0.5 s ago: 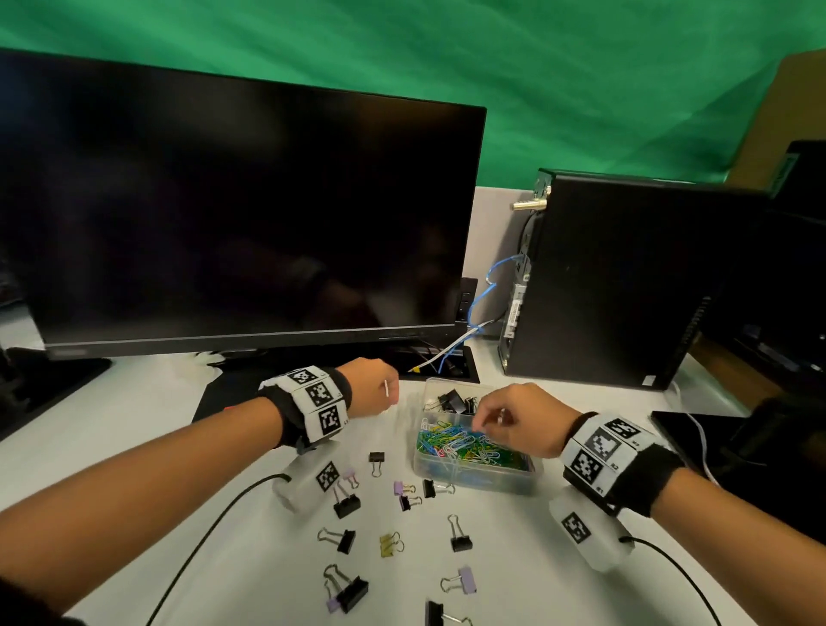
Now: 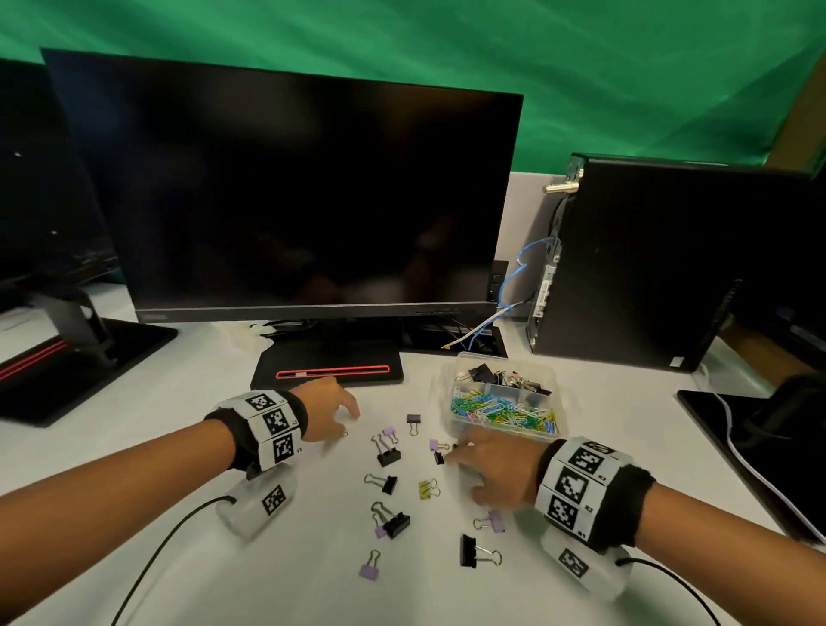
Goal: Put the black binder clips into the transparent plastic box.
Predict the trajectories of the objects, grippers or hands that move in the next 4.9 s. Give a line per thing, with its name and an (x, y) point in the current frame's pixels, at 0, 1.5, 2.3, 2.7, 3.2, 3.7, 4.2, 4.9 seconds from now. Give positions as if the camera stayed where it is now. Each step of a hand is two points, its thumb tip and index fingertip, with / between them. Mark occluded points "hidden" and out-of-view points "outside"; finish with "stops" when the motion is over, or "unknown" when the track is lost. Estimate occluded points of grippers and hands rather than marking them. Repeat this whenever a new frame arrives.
yellow binder clip: (427, 489) (427, 489) (429, 494) (430, 509) stops
black binder clip: (388, 456) (414, 504) hidden hidden (402, 479) stops
black binder clip: hidden (457, 524) (440, 509) (447, 515) stops
large black binder clip: (470, 551) (469, 549) (463, 511) (470, 506) (488, 481) (500, 480) hidden hidden
black binder clip: (388, 484) (387, 518) hidden hidden hidden hidden hidden hidden
small black binder clip: (413, 419) (447, 492) hidden hidden hidden hidden hidden hidden
small black binder clip: (439, 457) (478, 511) hidden hidden hidden hidden hidden hidden
purple binder clip: (369, 569) (385, 553) stops
small purple binder clip: (435, 445) (463, 502) hidden hidden hidden hidden hidden hidden
left hand: (349, 429)/(360, 414) (389, 577)/(407, 466) (430, 510)/(427, 479) (418, 489)/(426, 497) (421, 459)/(429, 461) (472, 361)/(477, 360) (483, 359)/(493, 359) (439, 349)/(456, 356)
right hand: (470, 488)/(445, 454) (488, 581)/(460, 462) (453, 537)/(458, 505) (468, 538)/(461, 492) (491, 507)/(488, 504) (503, 496)/(490, 496) (514, 411)/(507, 408) (528, 363)/(508, 367)

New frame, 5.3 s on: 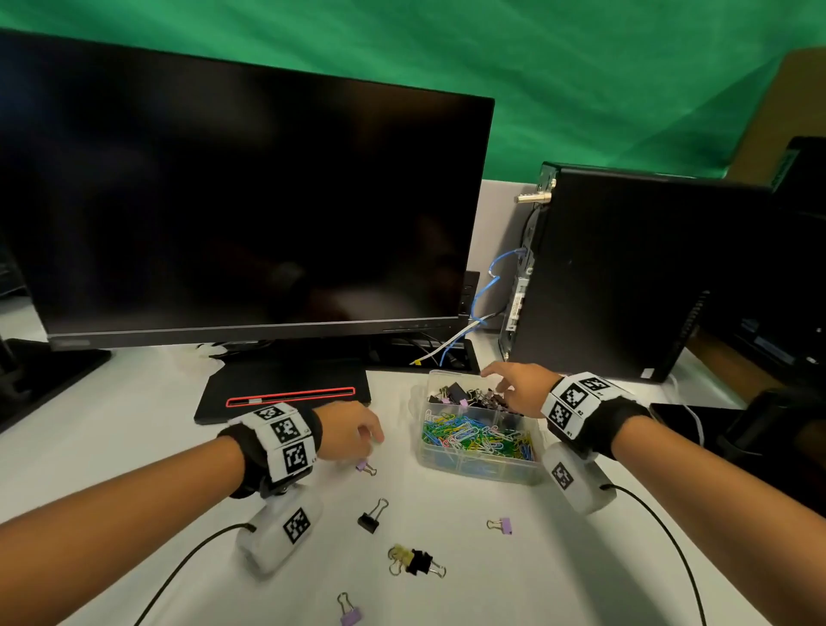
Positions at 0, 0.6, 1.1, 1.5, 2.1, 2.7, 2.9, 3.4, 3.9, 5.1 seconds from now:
transparent plastic box: (479, 430) (479, 430) (479, 430) (479, 430) (479, 430) (479, 430) (479, 430) (479, 430) (479, 428) (453, 493)
black binder clip: (369, 521) (367, 541) (363, 587) (356, 579) (356, 510) hidden hidden hidden hidden hidden
black binder clip: (419, 563) (419, 563) (412, 568) (428, 570) (451, 574) (451, 576) (451, 576) (451, 576) (451, 576) hidden
purple binder clip: (350, 614) (350, 614) (354, 573) hidden hidden hidden hidden hidden hidden hidden
left hand: (369, 445)/(384, 437) (378, 539)/(388, 514) (372, 618)/(370, 567) (347, 596)/(364, 566) (353, 531)/(363, 518) (440, 382)/(443, 372) (451, 376)/(459, 368) (455, 371)/(460, 376) (438, 418)/(423, 379) (406, 482)/(400, 437)
right hand: (506, 394)/(482, 375) (481, 568)/(454, 500) (390, 611)/(381, 570) (422, 597)/(421, 597) (449, 537)/(439, 539) (500, 384)/(499, 383) (500, 385)/(492, 386) (511, 384)/(497, 389) (459, 587)/(425, 545) (436, 406)/(422, 409)

